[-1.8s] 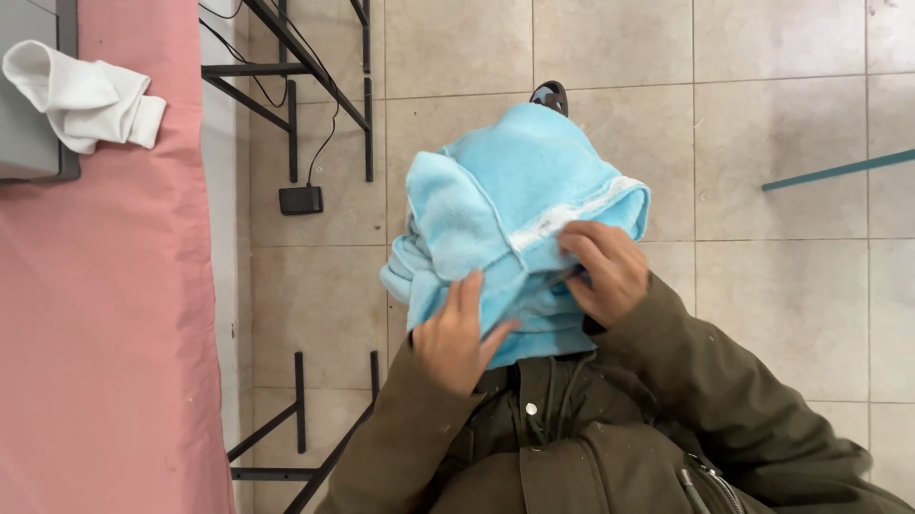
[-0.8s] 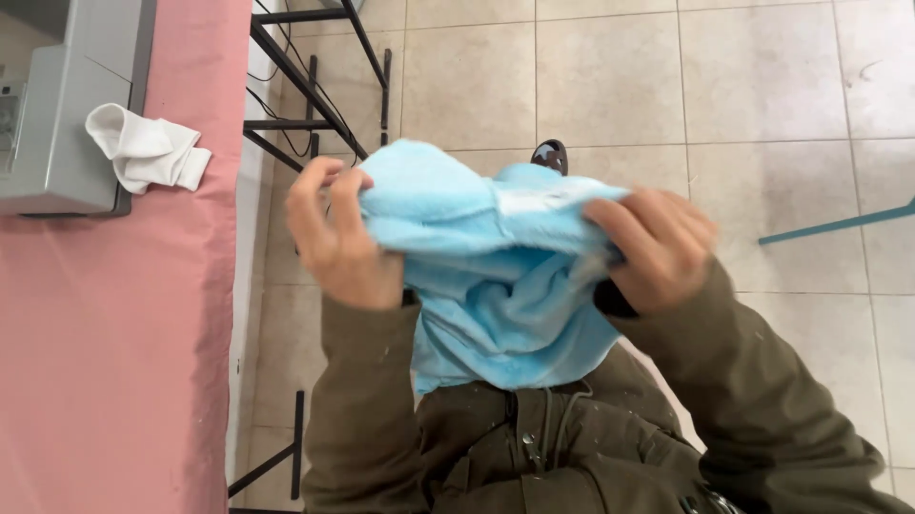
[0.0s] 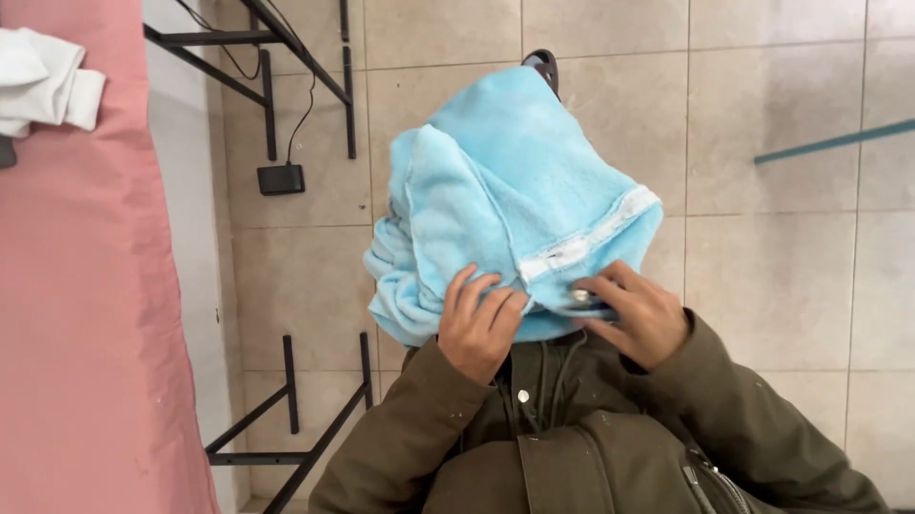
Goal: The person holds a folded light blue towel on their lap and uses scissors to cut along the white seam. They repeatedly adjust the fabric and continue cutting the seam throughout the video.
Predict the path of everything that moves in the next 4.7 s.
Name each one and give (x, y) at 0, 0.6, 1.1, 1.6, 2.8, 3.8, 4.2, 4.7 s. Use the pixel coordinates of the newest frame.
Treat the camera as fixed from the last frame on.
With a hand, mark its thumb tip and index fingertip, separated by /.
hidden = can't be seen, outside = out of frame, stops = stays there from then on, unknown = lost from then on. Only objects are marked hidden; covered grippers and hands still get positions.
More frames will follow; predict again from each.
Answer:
small blue-handled thread scissors: (583, 296) (541, 351) (539, 344) (539, 336) (534, 340) (524, 330) stops
left hand: (519, 302)/(522, 294) (526, 313)/(522, 304) (523, 316)/(521, 306) (517, 322)/(526, 303) (511, 321)/(502, 301) (511, 316)/(515, 310) stops
right hand: (583, 320)/(577, 286) (545, 329)/(529, 346) (547, 325)/(528, 344) (544, 318)/(530, 345) (542, 335)/(531, 360) (529, 331)/(513, 345) (534, 334)/(524, 352) (540, 334)/(527, 357)

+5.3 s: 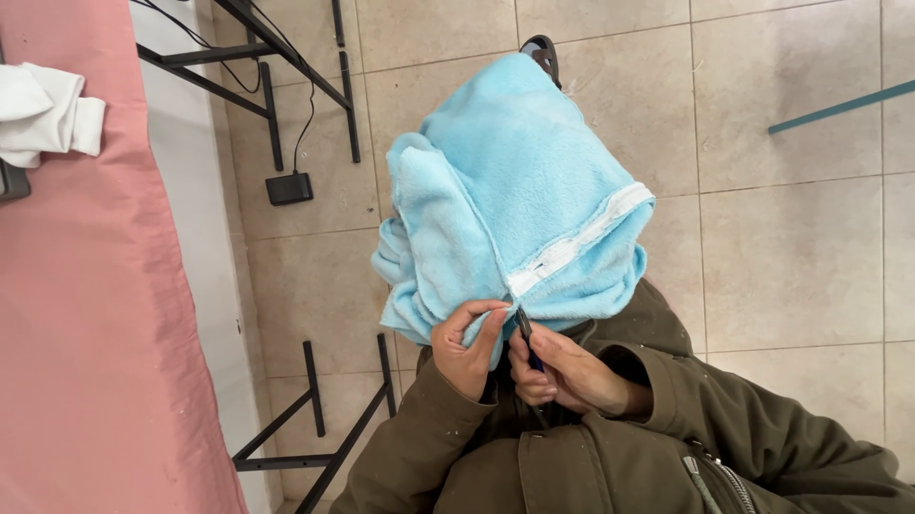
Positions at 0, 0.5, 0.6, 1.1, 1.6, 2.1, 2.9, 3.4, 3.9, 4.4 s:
right hand: (538, 334)/(525, 359) (532, 317)/(516, 346) (531, 316)/(518, 346) (528, 334)/(532, 353) (530, 335)/(535, 353) (528, 331)/(537, 354) (533, 324)/(545, 354) (535, 329)/(544, 358) stops

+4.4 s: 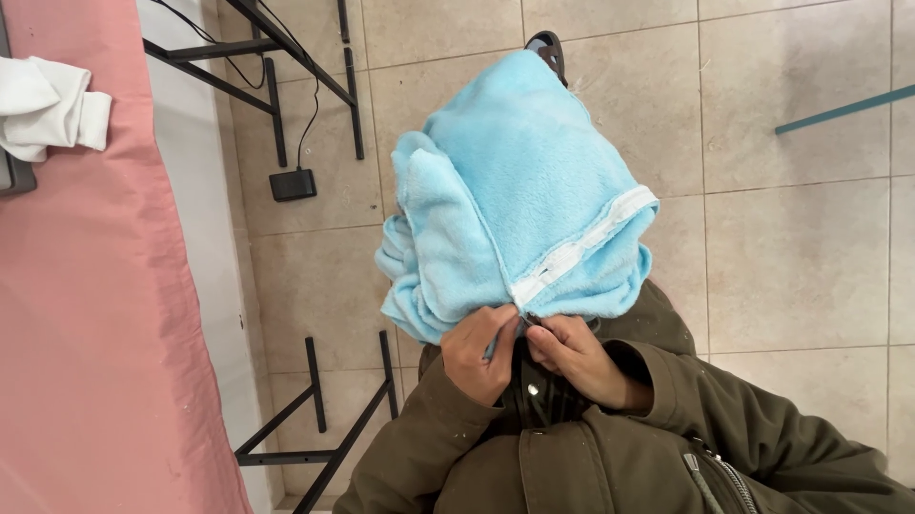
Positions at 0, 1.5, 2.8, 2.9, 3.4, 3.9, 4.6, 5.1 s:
right hand: (536, 330)/(544, 355) (547, 302)/(529, 288) (529, 338)/(522, 339) (529, 340)/(516, 335) (531, 345)/(527, 343) (537, 337)/(540, 352) (547, 317)/(549, 349) (542, 308)/(546, 338)

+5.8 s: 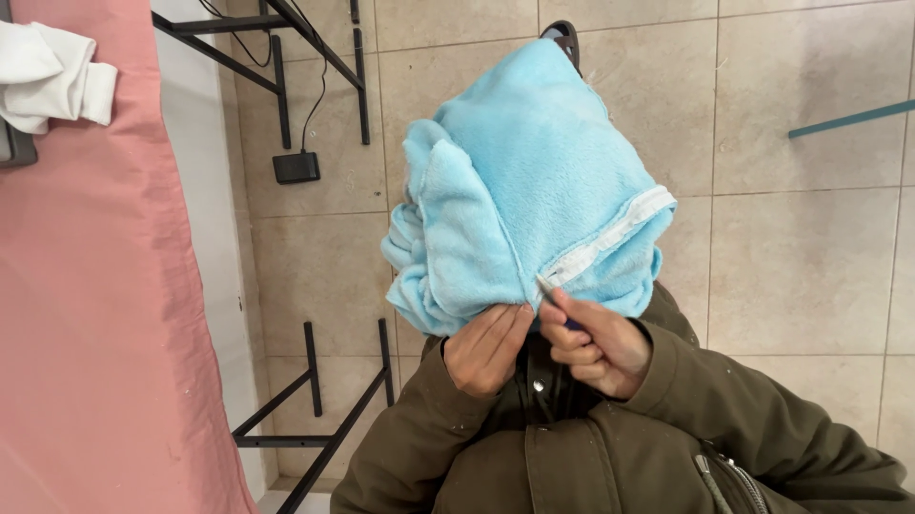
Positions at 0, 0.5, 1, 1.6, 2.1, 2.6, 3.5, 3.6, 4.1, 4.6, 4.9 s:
small blue-handled thread scissors: (559, 307) (547, 321) (577, 287) (550, 337) (545, 327) (540, 319) (539, 318) (539, 313) (541, 312) (557, 355) (547, 309)
left hand: (513, 320)/(525, 304) (518, 316)/(517, 309) (537, 317)/(521, 300) (522, 306)/(518, 298) (523, 313)/(520, 303) (522, 319)/(524, 308) (514, 316)/(519, 302) (518, 321)/(527, 303) (518, 323)/(529, 305) (505, 310)/(508, 302) (501, 311)/(506, 302)
right hand: (562, 288)/(563, 322) (562, 314)/(539, 296) (547, 298)/(547, 299) (540, 349)/(537, 350) (545, 335)/(543, 346) (544, 326)/(546, 347) (548, 326)/(554, 351) (552, 319)/(554, 346) (556, 312)/(553, 345) (539, 377)/(539, 349) (547, 303)/(529, 282)

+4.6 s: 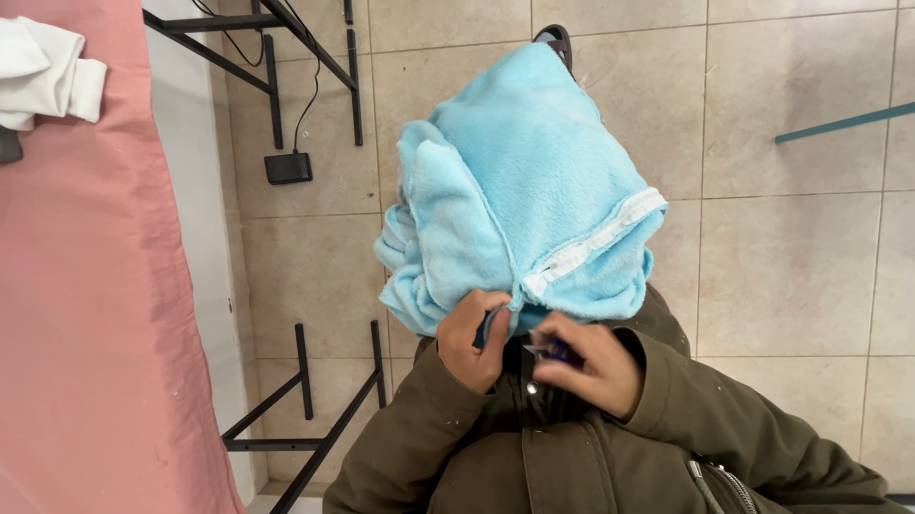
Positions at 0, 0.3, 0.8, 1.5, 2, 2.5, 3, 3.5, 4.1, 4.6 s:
light blue fleece towel: (519, 197) (522, 202) (526, 203) (515, 201) (529, 192) (530, 191) (532, 192) (530, 197) (525, 207) (527, 216)
small blue-handled thread scissors: (555, 351) (545, 305) (576, 287) (576, 299) (540, 326) (538, 311) (536, 306) (545, 293) (549, 274) (586, 335)
left hand: (504, 307)/(506, 298) (500, 307)/(505, 299) (491, 302)/(492, 289) (518, 292)/(512, 281) (522, 293)/(516, 283) (522, 297)/(519, 285) (516, 302)/(528, 285) (512, 292)/(513, 286) (461, 341)/(475, 320) (413, 247)/(410, 235)
right hand: (537, 373)/(537, 346) (545, 300)/(528, 279) (561, 297)/(547, 277) (565, 307)/(550, 283) (540, 341)/(535, 352) (543, 323)/(539, 342) (547, 308)/(546, 337) (558, 297)/(540, 273) (553, 283)/(537, 252) (591, 314)/(582, 295)

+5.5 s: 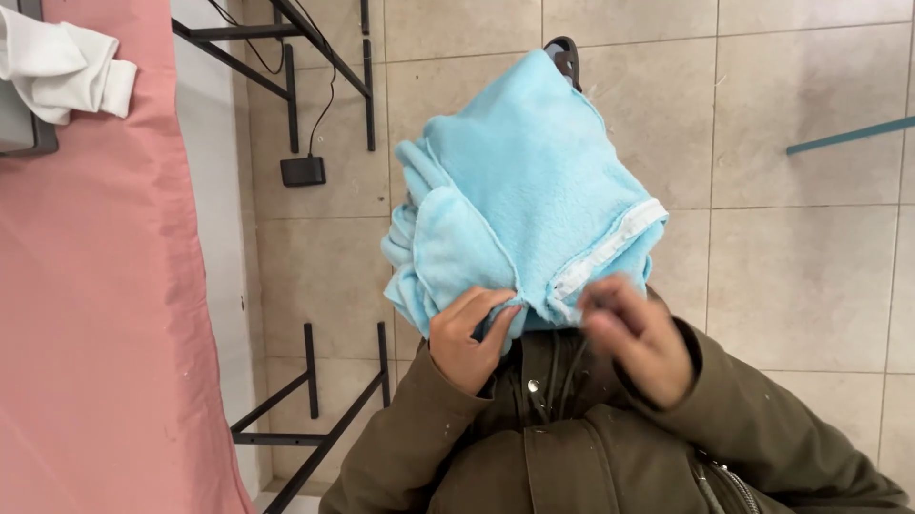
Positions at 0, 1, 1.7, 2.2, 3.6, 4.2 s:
small blue-handled thread scissors: hidden (550, 340) (547, 348) (540, 321) (564, 293) (569, 292)
left hand: (516, 306)/(511, 295) (516, 327)/(514, 310) (511, 330)/(511, 317) (511, 333)/(508, 322) (547, 320)/(508, 280) (518, 302)/(516, 294)
right hand: (596, 320)/(582, 306) (553, 329)/(539, 347) (546, 331)/(541, 352) (548, 323)/(544, 346) (552, 301)/(541, 282) (562, 303)/(548, 278)

